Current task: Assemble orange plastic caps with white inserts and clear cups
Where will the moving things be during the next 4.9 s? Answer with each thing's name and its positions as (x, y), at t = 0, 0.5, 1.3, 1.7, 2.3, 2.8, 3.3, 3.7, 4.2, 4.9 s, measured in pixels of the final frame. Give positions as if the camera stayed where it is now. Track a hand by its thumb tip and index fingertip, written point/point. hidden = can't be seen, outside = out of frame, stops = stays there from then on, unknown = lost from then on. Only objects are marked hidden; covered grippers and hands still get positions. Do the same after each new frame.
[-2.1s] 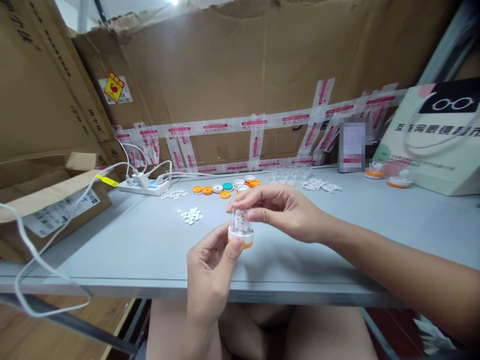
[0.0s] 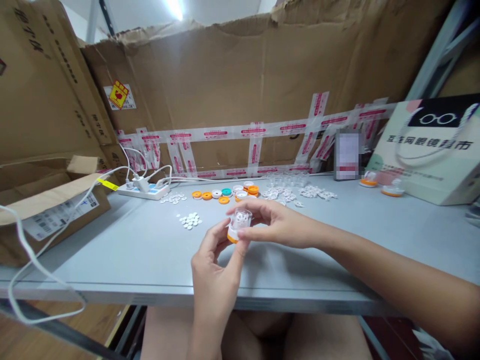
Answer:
assembled orange and white case with clear cup: (239, 226) (247, 227) (332, 192) (356, 182) stops
orange plastic cap: (197, 195) (197, 195) (197, 195) (197, 195) (197, 195) (197, 195) (197, 195) (197, 195) (197, 183) (248, 233)
small white plastic spindle: hidden hidden hidden hidden hidden hidden (247, 212) (244, 225) (244, 225) (244, 235)
left hand: (246, 235)/(235, 222) (246, 239)/(237, 225) (248, 241)/(246, 234) (248, 243)/(247, 234) (168, 194)/(170, 194) (195, 187)/(195, 190) (248, 210)/(246, 220) (200, 195)/(199, 193) (206, 188)/(201, 184) (246, 244)/(250, 219)
right hand: (237, 234)/(226, 214) (239, 237)/(237, 227) (349, 176)/(356, 184) (349, 181)/(357, 178) (343, 175)/(365, 167) (319, 156)/(320, 155) (246, 223)/(244, 212) (240, 233)/(239, 223) (239, 229)/(237, 223) (248, 245)/(237, 240)

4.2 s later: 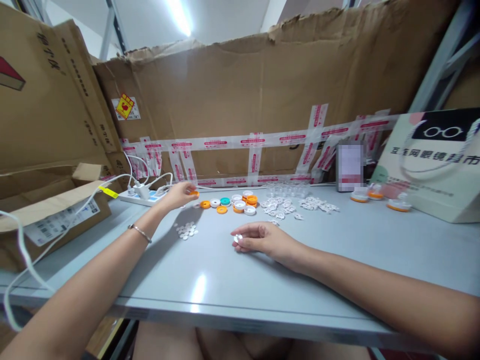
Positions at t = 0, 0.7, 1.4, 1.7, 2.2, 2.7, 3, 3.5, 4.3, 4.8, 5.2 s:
orange plastic cap: (194, 193) (238, 251) (233, 257) (237, 255) (234, 253) (234, 253) (234, 252) (235, 252) (235, 243) (238, 223) (239, 225)
small white plastic spindle: (238, 239) (237, 250) (236, 253) (241, 253) (239, 250) (238, 251) (238, 250) (237, 250) (238, 243) (242, 222) (244, 225)
small white gear: hidden hidden hidden hidden hidden hidden hidden hidden (230, 219) (239, 219) (241, 224)
left hand: (203, 198)/(199, 193) (239, 261)/(242, 234) (241, 266)/(247, 239) (200, 230)/(203, 222) (163, 219)/(166, 218) (171, 222)/(170, 222) (172, 221)/(171, 222) (172, 221)/(170, 222) (226, 223)/(228, 224) (237, 218)/(237, 219) (240, 221)/(241, 222)
right hand: (232, 244)/(232, 236) (240, 262)/(230, 255) (239, 256)/(229, 241) (237, 253)/(235, 240) (234, 250)/(236, 243) (235, 249)/(235, 243) (234, 250)/(235, 243) (233, 249)/(234, 242) (238, 250)/(234, 236) (242, 227)/(238, 219) (244, 230)/(242, 221)

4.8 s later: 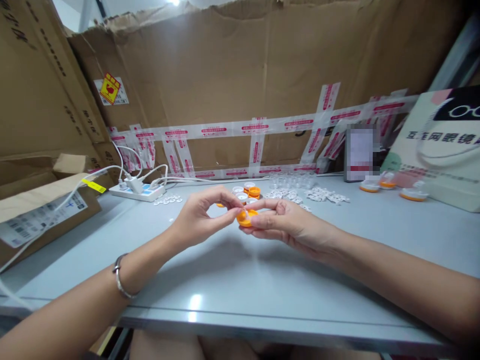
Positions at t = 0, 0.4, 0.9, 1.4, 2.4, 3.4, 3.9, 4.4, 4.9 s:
orange plastic cap: (247, 218) (251, 222) (253, 221) (256, 212) (259, 212) (261, 219) (260, 220) (251, 209) (252, 212)
small white plastic spindle: (247, 216) (251, 219) (253, 218) (256, 208) (260, 208) hidden hidden (251, 206) (252, 208)
left hand: (241, 211)/(242, 213) (246, 215)/(248, 216) (243, 215)/(250, 215) (249, 220)/(255, 212) (248, 220)/(258, 214) (248, 224)/(263, 221) (247, 224)/(258, 222) (203, 202)/(203, 202) (190, 217)/(189, 218)
right hand: (248, 222)/(243, 212) (252, 226)/(248, 215) (255, 223)/(248, 212) (260, 211)/(251, 207) (258, 207)/(253, 205) (257, 212)/(255, 208) (255, 212)/(253, 210) (253, 209)/(252, 205) (251, 211)/(252, 205)

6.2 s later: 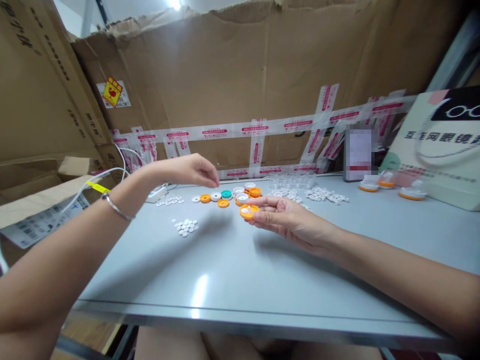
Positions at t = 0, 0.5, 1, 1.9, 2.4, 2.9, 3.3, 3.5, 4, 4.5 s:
orange plastic cap: (249, 212) (247, 212) (247, 211) (245, 222) (249, 223) (248, 221) (245, 224) (246, 218) (246, 222) (251, 218)
small white plastic spindle: (250, 210) (247, 210) (247, 208) hidden hidden hidden hidden (246, 218) (246, 221) (251, 217)
small white gear: (245, 211) (243, 211) (243, 210) hidden hidden hidden hidden (242, 217) (242, 221) (247, 218)
left hand: (213, 190)/(216, 191) (171, 221)/(176, 220) (176, 217)/(179, 220) (240, 214)/(245, 218) (248, 222)/(250, 225) (236, 223)/(251, 229) (232, 214)/(254, 222) (231, 206)/(246, 202) (241, 229)/(244, 212) (237, 198)/(240, 195)
right hand: (250, 214)/(245, 205) (247, 213)/(244, 205) (247, 212)/(245, 204) (247, 227)/(241, 214) (245, 231)/(243, 216) (246, 229)/(246, 216) (244, 227)/(243, 215) (245, 227)/(246, 211) (244, 234)/(243, 216) (246, 225)/(243, 213)

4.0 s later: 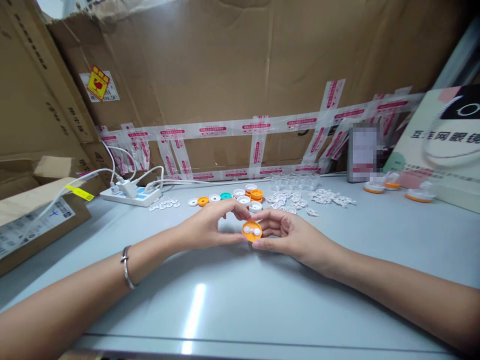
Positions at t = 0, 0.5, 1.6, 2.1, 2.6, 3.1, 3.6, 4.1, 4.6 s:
orange plastic cap: (252, 231) (256, 225) (259, 219) (260, 221) (263, 220) (265, 220) (256, 220) (256, 223) (259, 236)
round white insert: hidden (243, 199) (254, 210) (257, 214) (260, 215) (261, 216) (255, 217) (256, 219) (258, 230)
left hand: (246, 240)/(249, 220) (239, 202)/(241, 198) (253, 212)/(260, 207) (256, 219)/(260, 213) (259, 221)/(260, 211) (261, 223)/(260, 215) (259, 225)/(263, 214) (264, 234)/(263, 218) (266, 245)/(264, 229)
right hand: (251, 247)/(247, 224) (251, 235)/(246, 219) (255, 225)/(248, 212) (256, 229)/(247, 215) (256, 227)/(259, 206) (256, 229)/(264, 214) (258, 217)/(262, 210) (276, 197)/(276, 201) (316, 197)/(310, 198)

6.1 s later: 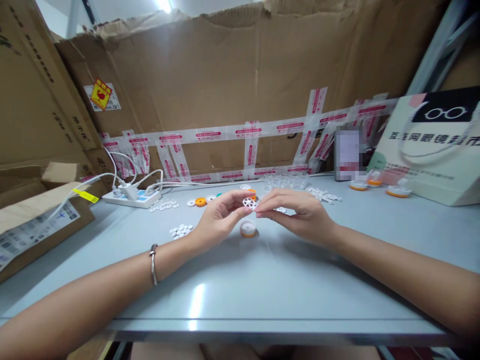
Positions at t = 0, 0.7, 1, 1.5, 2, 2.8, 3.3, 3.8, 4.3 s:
white perforated basket holder: (250, 203) (249, 206) (249, 207) (250, 208) (254, 217) (255, 224) (254, 222) (249, 208) (251, 207)
white perforated basket lid: hidden (272, 216) (266, 208) (257, 210) (259, 218) (261, 222) (262, 219) (275, 190) hidden
left hand: (253, 209)/(256, 198) (252, 211)/(252, 200) (248, 208)/(257, 199) (257, 217)/(257, 196) (261, 230)/(268, 206) (254, 228)/(263, 205) (254, 230)/(259, 221) (252, 212)/(253, 209) (251, 207)/(250, 209)
right hand: (260, 213)/(256, 220) (270, 220)/(273, 218) (264, 204)/(262, 203) (259, 210)/(254, 206) (260, 218)/(256, 214) (263, 227)/(260, 219) (260, 227)/(258, 225) (273, 191)/(273, 192) (283, 211)/(281, 212)

